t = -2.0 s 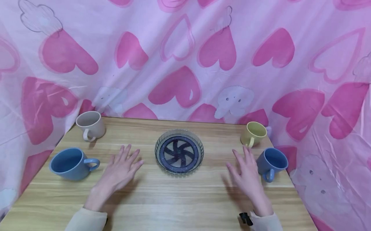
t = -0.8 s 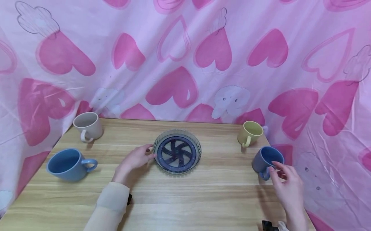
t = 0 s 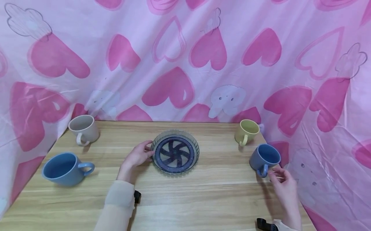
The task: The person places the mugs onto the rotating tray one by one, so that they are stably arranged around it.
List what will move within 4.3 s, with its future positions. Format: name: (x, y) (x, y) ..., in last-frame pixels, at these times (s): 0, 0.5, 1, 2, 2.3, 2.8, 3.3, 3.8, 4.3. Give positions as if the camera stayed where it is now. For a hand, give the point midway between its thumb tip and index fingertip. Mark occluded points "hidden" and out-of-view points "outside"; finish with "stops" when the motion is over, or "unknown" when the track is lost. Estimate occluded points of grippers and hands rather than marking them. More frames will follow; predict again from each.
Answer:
dark blue mug: (265, 159) (265, 159) (265, 160) (261, 158) (254, 155) (245, 146) (225, 132) (205, 125) (194, 124)
right hand: (273, 172) (266, 174) (263, 172) (265, 171) (261, 169) (254, 163) (235, 147) (214, 138) (203, 136)

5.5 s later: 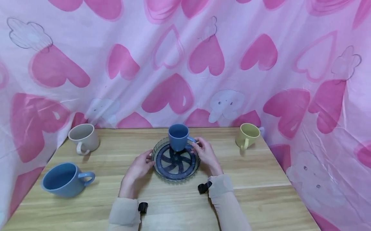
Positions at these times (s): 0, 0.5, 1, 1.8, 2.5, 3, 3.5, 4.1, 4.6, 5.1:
right hand: (193, 144) (191, 143) (191, 140) (190, 138) (209, 135) (228, 135) (242, 137) (252, 142) (252, 145) (247, 146)

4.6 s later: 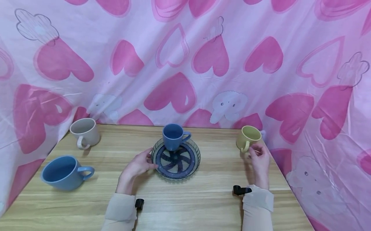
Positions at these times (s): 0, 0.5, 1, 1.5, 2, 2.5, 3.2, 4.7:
yellow mug: (249, 138) (249, 137) (250, 138) (248, 138) (250, 138) (251, 136) (249, 132) (218, 125)
right hand: (253, 148) (248, 148) (246, 148) (245, 149) (250, 146) (253, 144) (251, 143) (225, 140)

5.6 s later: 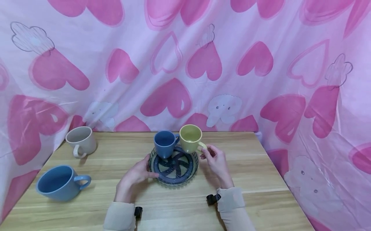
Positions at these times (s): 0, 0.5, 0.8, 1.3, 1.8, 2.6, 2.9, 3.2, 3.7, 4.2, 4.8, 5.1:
yellow mug: (190, 139) (188, 140) (187, 141) (186, 143) (186, 145) (186, 144) stops
right hand: (202, 150) (200, 152) (199, 151) (198, 153) (198, 154) (199, 153) (199, 153) (198, 152) (199, 152) (199, 152) (198, 155) (198, 157)

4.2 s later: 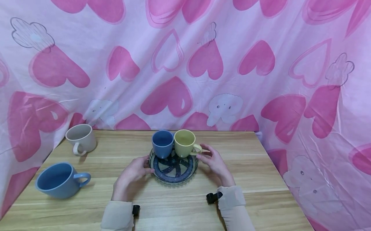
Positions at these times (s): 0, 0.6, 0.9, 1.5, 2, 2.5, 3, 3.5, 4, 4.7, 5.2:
light blue mug: (60, 180) (60, 180) (60, 180) (60, 180) (60, 180) (60, 180) (58, 179) (59, 179) (61, 179) (66, 175) (63, 175)
left hand: (154, 166) (152, 166) (152, 167) (150, 167) (136, 160) (102, 173) (85, 181) unknown
right hand: (199, 151) (198, 154) (198, 156) stops

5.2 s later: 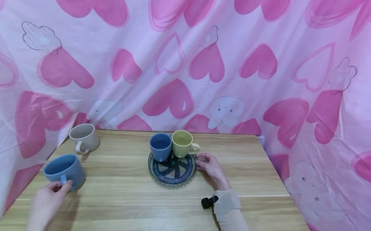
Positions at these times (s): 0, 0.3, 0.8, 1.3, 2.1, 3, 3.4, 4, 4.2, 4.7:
light blue mug: (64, 172) (62, 174) (63, 174) (68, 162) (123, 157) (170, 164) (179, 163) (186, 163) stops
left hand: (66, 187) (51, 192) (50, 188) (59, 180) (114, 177) (162, 181) (174, 179) (181, 179) stops

